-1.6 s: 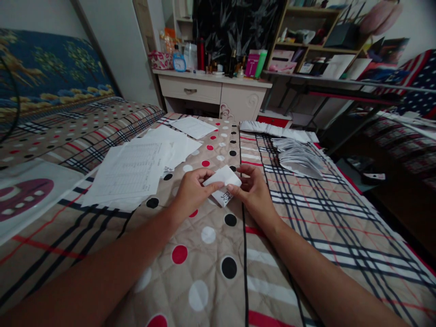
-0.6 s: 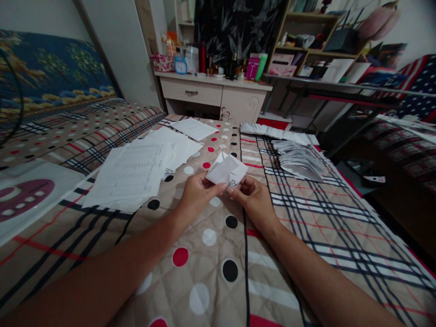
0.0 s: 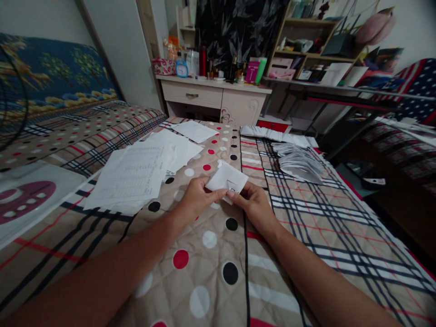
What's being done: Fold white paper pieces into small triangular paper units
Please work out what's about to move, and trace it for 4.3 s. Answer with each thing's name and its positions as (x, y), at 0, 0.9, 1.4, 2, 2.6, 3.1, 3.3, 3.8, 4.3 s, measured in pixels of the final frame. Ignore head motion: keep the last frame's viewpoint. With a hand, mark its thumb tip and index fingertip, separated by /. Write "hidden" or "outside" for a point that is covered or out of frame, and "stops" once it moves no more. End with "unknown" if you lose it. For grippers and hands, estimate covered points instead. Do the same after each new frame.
folded white paper with black writing: (228, 180) (228, 195) (228, 209) (228, 196) (233, 203) (228, 203) stops
left hand: (230, 190)/(224, 188) (229, 187)/(224, 197) (230, 190)/(227, 201) (232, 189)/(230, 188) (236, 195)/(229, 179) (230, 188)/(228, 185) (230, 187)/(226, 190) (230, 188)/(226, 193) (225, 180)/(223, 192)
right hand: (226, 193)/(225, 187) (232, 189)/(232, 191) (231, 190)/(231, 184) (230, 193)/(233, 188) (241, 185)/(242, 190) (236, 189)/(234, 188) (237, 189)/(234, 188) (231, 187)/(234, 183) (229, 188)/(232, 188)

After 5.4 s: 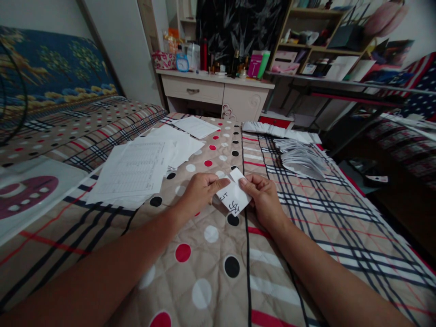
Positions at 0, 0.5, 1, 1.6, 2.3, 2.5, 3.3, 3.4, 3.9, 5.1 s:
folded white paper with black writing: (234, 193) (237, 189) (225, 165) (232, 167) (250, 163) (250, 163) (248, 162) (248, 162) (232, 180) (232, 180)
left hand: (230, 179)/(223, 193) (228, 176)/(217, 192) (230, 174)/(221, 184) (225, 171)/(220, 185) (216, 169)/(211, 173) (219, 181)/(217, 171) (223, 180)/(216, 175) (224, 179)/(215, 174) (229, 180)/(216, 177) (239, 199)/(246, 188)
right hand: (238, 179)/(241, 186) (243, 176)/(245, 183) (235, 181)/(236, 188) (240, 183)/(244, 192) (254, 177)/(256, 184) (254, 177)/(256, 185) (251, 176)/(255, 186) (251, 176)/(254, 186) (237, 182)/(240, 190) (245, 184)/(245, 189)

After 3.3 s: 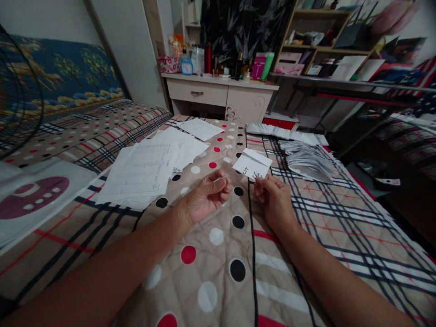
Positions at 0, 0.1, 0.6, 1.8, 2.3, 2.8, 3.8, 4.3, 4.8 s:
folded white paper with black writing: (253, 164) (253, 164) (237, 182) (237, 182) (241, 183) (241, 182) (232, 183) stops
left hand: (228, 182)/(221, 177) (229, 181)/(221, 176) (234, 182)/(221, 179) (244, 202)/(251, 191) (231, 182)/(237, 174) (221, 179)/(228, 172) (212, 170)/(209, 163) (211, 174)/(212, 169) (211, 176)/(213, 171)
right hand: (256, 179)/(260, 188) (256, 179)/(259, 189) (242, 185)/(245, 192) (250, 187)/(250, 192) (262, 172)/(258, 176) (260, 173)/(256, 181) (229, 195)/(233, 173) (233, 191)/(232, 184) (239, 190)/(235, 185)

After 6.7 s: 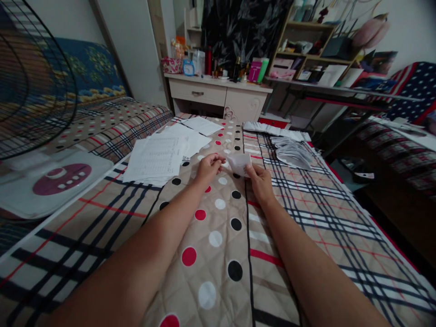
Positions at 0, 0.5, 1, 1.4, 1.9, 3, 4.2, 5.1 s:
folded white paper with black writing: (238, 163) (233, 171) (232, 171) (229, 183) (230, 177) (229, 180) (229, 183) (230, 183)
left hand: (221, 161)/(225, 159) (232, 169)/(230, 161) (231, 165)/(227, 162) (229, 168)/(231, 170) (228, 177)/(231, 165) (229, 179)/(228, 172) (222, 183)/(229, 185) (219, 185)/(228, 192)
right hand: (247, 164)/(243, 175) (238, 171)/(236, 173) (238, 170)/(237, 167) (235, 176)/(237, 165) (238, 177)/(240, 175) (235, 182)/(236, 178) (241, 185)/(233, 185) (242, 189)/(232, 193)

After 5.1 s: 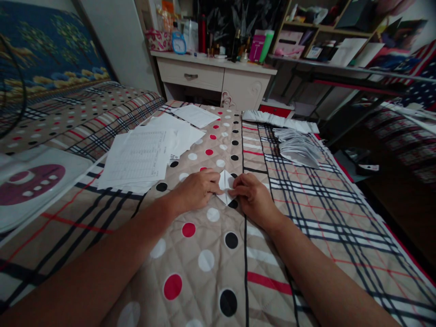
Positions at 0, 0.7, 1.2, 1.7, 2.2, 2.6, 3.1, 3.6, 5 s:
folded white paper with black writing: (225, 187) (224, 188) (224, 187) (226, 185) (228, 185) (230, 187) (229, 179) (231, 168) (222, 180)
left hand: (212, 189)/(223, 196) (210, 188)/(220, 194) (227, 196)/(216, 193) (226, 200)/(223, 170) (229, 199)/(224, 172) (221, 184)/(221, 182) (217, 171)/(217, 173) (229, 175)/(223, 177) (228, 176)/(217, 184)
right hand: (239, 193)/(228, 198) (239, 196)/(228, 199) (238, 199)/(227, 202) (230, 190)/(237, 174) (229, 190)/(233, 194) (234, 187)/(238, 190) (236, 182)/(237, 185) (232, 180)/(237, 190) (230, 189)/(237, 159)

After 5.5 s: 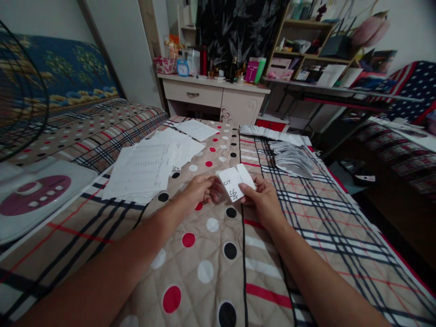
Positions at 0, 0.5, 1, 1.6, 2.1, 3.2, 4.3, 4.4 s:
folded white paper with black writing: (236, 183) (227, 194) (228, 198) (228, 202) (227, 203) stops
left hand: (219, 179)/(222, 184) (226, 196)/(226, 188) (223, 195)/(223, 190) (214, 194)/(219, 198) (214, 194)/(221, 200) (222, 200)/(226, 206) (218, 203)/(226, 210) (218, 203)/(225, 210)
right hand: (238, 185)/(239, 181) (231, 192)/(234, 192) (234, 194)/(234, 193) (241, 196)/(232, 202) (239, 197)/(232, 205) (239, 205)/(228, 205) (240, 207)/(229, 213) (240, 207)/(229, 212)

